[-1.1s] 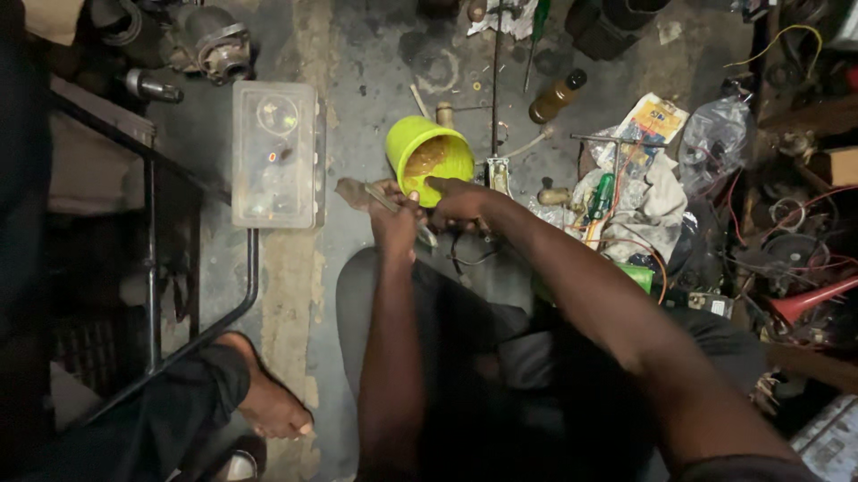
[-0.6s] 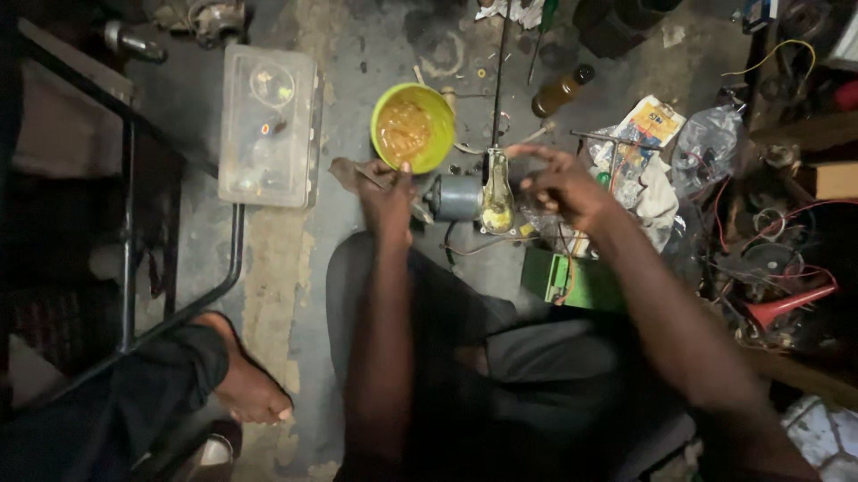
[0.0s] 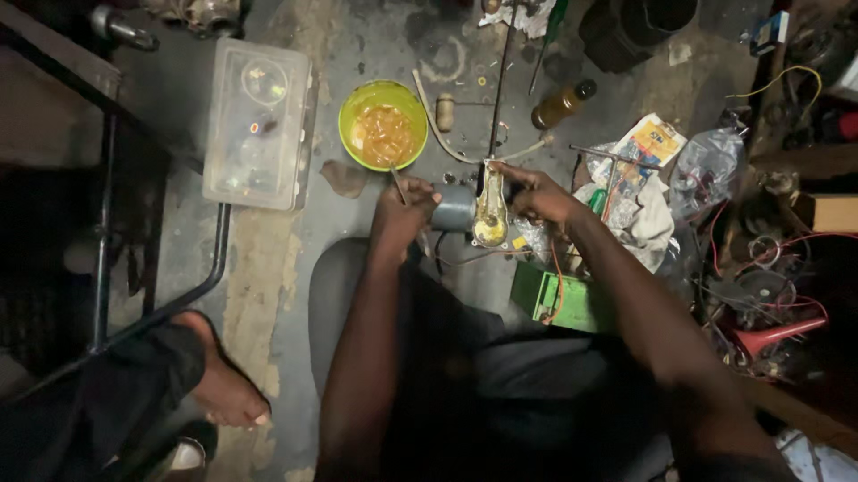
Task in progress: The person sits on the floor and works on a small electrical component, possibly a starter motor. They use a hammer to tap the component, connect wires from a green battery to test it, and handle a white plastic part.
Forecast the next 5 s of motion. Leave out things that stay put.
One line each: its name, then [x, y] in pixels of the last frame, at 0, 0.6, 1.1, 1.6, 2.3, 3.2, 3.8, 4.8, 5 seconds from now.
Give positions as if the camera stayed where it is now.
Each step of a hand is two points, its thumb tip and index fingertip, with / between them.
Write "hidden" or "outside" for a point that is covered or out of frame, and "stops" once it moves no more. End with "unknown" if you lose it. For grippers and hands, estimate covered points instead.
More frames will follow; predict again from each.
metal gearbox cover plate: [410, 213] [441, 197] [445, 195] [441, 196] [439, 198] [441, 193] hidden [433, 226] [446, 247]
left hand: [438, 199]/[430, 192] [446, 216]/[441, 194] [450, 213]/[439, 189] [447, 211]/[438, 196] [447, 210]/[437, 196] [448, 206]/[439, 192] [455, 199]/[422, 181] [456, 196]/[450, 186] [429, 214]/[462, 187]
right hand: [515, 211]/[492, 164] [509, 213]/[510, 190] [517, 223]/[500, 181] [534, 216]/[506, 190] [540, 235]/[500, 206] [520, 224]/[492, 202] [480, 424]/[443, 414] [459, 466]/[429, 452] [458, 465]/[451, 453]

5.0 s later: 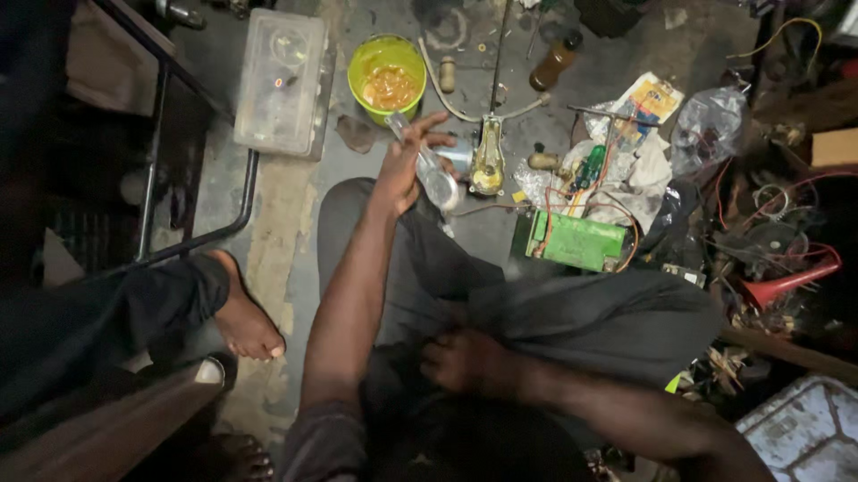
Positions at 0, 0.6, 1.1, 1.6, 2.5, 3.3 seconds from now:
metal gearbox cover plate: [428, 169] [454, 167] [504, 130] [482, 150] stops
left hand: [408, 130]/[443, 118] [470, 125]/[475, 135] [471, 122]/[460, 80] [465, 187]/[466, 127] [466, 187]/[475, 144] [472, 184]/[475, 146]
right hand: [442, 379]/[436, 368] [498, 194]/[517, 143] [520, 131]/[538, 108] [501, 153]/[512, 141] [493, 160]/[511, 142] [493, 155]/[510, 140]

